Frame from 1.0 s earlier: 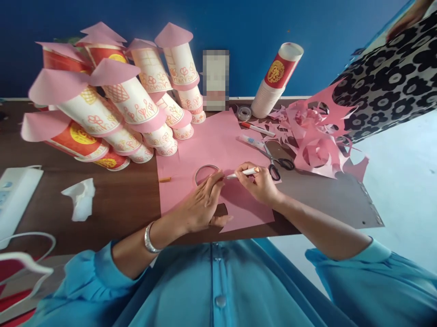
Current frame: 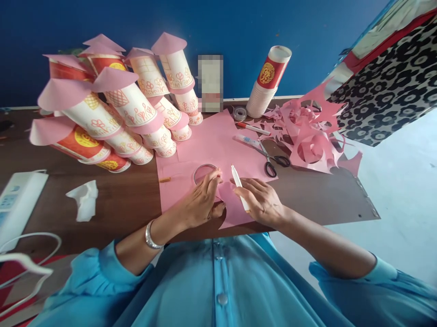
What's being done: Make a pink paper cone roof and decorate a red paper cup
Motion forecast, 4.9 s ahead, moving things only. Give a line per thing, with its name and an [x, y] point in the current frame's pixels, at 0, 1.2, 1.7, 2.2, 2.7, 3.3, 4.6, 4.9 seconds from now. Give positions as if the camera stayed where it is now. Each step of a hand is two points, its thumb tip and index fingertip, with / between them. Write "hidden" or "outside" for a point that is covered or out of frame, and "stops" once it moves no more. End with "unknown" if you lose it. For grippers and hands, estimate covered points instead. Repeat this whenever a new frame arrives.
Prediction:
white marker pen: [239, 187] [226, 189] [219, 212] [210, 202] [235, 197] [245, 187] [211, 164] [211, 160]
left hand: [222, 202]/[226, 180] [204, 185]/[212, 169] [204, 184]/[213, 170] [204, 183]/[213, 170] [206, 183]/[213, 170] [204, 182]/[213, 171] [203, 170]/[208, 162] [208, 168]/[214, 170]
right hand: [243, 194]/[231, 193] [231, 193]/[218, 193] [226, 214]/[211, 213] [213, 204]/[204, 203] [230, 198]/[222, 197] [244, 190]/[233, 185] [202, 187]/[204, 159] [201, 185]/[207, 157]

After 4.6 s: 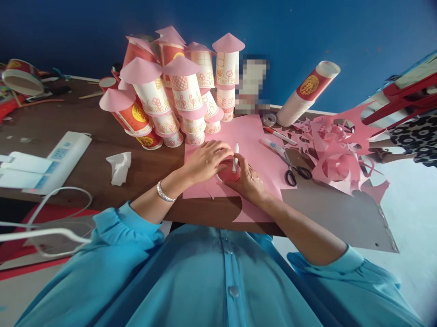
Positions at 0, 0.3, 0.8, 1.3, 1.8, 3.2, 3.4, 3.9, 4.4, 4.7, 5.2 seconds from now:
white marker pen: [236, 159] [237, 155] [199, 175] [202, 179] [204, 181] [164, 169] [163, 166] [167, 167] [209, 167] [213, 169] [228, 181]
orange pen cap: hidden hidden [189, 167] [189, 167] [189, 167] [189, 167] [189, 167] [196, 157] [237, 157] [239, 162] [241, 179]
left hand: [227, 164]/[233, 157] [232, 162]/[236, 166] [196, 179]/[202, 180] [202, 182]/[206, 183] [205, 186]/[209, 187] [156, 175]/[151, 176] [156, 174]/[148, 173] [157, 174]/[153, 173] [197, 173]/[191, 172] [199, 174]/[195, 175] [215, 181]/[212, 183]
right hand: [222, 178]/[229, 153] [221, 177]/[233, 152] [222, 180]/[236, 149] [222, 180]/[230, 154] [221, 180]/[230, 153] [221, 181]/[222, 161] [207, 178]/[205, 176] [196, 161]/[193, 161] [240, 156]/[237, 160] [240, 162]/[236, 164] [234, 178]/[231, 179]

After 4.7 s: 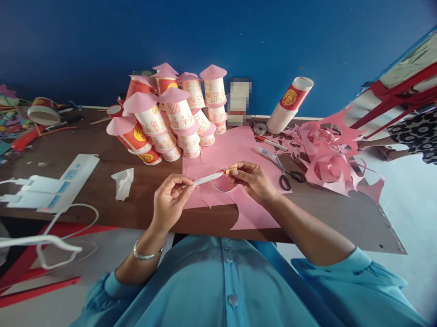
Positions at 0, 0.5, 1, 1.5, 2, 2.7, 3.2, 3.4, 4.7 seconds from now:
white marker pen: [207, 179] [220, 189] [267, 141] [260, 144] stops
orange pen cap: [227, 172] [231, 187] [276, 144] [269, 146] stops
red and white ring: [225, 181] [225, 181] [224, 180] [220, 177] [162, 181] stops
pink paper sheet with curved cutouts: [240, 193] [240, 193] [240, 193] [240, 193] [240, 193] [240, 193] [240, 193] [247, 183] [257, 173]
black-handled scissors: [284, 172] [284, 172] [284, 172] [284, 172] [284, 172] [284, 172] [284, 172] [284, 172] [295, 184]
left hand: [194, 184]/[191, 186] [209, 190]/[207, 193] [221, 189]/[222, 170] [218, 187]/[222, 168] [165, 188]/[161, 172] [208, 201]/[211, 202] [210, 180]/[214, 163] [211, 178]/[211, 172] [215, 177]/[217, 176]
right hand: [230, 171]/[228, 173] [225, 186]/[224, 187] [265, 154]/[262, 149] [262, 161]/[256, 158] [285, 176]/[279, 171] [290, 180]/[284, 177] [292, 179]/[285, 174] [296, 181]/[288, 175] [307, 189]/[297, 179]

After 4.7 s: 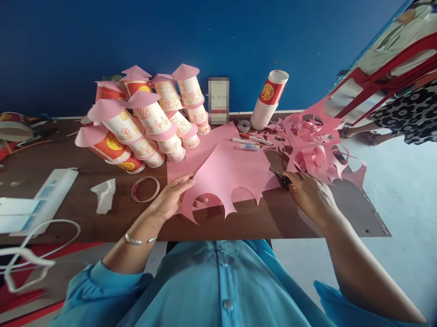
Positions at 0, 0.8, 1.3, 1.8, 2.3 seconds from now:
pink paper sheet with curved cutouts: [229, 174] [233, 172] [236, 173] [255, 175] [254, 152]
black-handled scissors: [281, 178] [301, 177] [300, 183] [310, 212] [292, 227]
left hand: [198, 181]/[202, 179] [212, 202]/[213, 200] [204, 162]/[213, 172] [248, 176]/[241, 180] [249, 168]/[244, 156]
right hand: [294, 183]/[284, 173] [308, 187]/[300, 176] [287, 193]/[287, 179] [291, 231]/[278, 208] [271, 241]/[261, 217]

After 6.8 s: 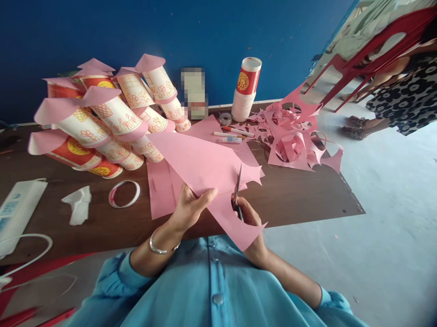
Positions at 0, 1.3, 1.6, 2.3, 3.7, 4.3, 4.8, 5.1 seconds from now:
black-handled scissors: [236, 193] [235, 202] [234, 204] [231, 205] stops
left hand: [219, 186]/[218, 173] [211, 183]/[209, 169] unknown
right hand: [229, 210]/[225, 207] [232, 212]/[225, 209] [231, 214]/[224, 212] [227, 214]/[221, 211] [226, 215]/[226, 220] [228, 216]/[233, 224] stops

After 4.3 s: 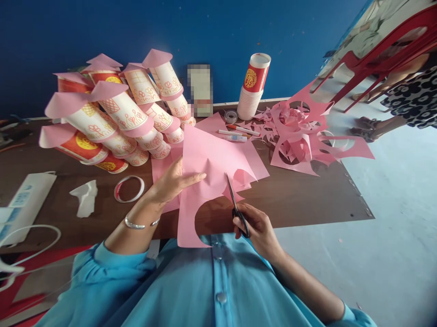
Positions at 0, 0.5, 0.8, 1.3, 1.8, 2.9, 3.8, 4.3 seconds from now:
pink paper sheet with curved cutouts: [213, 169] [212, 170] [211, 170] [212, 170] [211, 172] [211, 174] [211, 171] [225, 169]
left hand: [209, 174]/[208, 158] [208, 176]/[208, 159] [207, 177]/[208, 160] [207, 178]/[208, 162] [206, 179]/[209, 164] [206, 181]/[210, 165] [203, 172]/[209, 166] [198, 181]/[204, 169]
right hand: [232, 215]/[236, 223] [230, 215]/[235, 223] [229, 216]/[233, 222] [228, 216]/[232, 221] [227, 218]/[233, 223] [228, 218]/[225, 216] [230, 216]/[226, 214] [231, 212]/[224, 212]

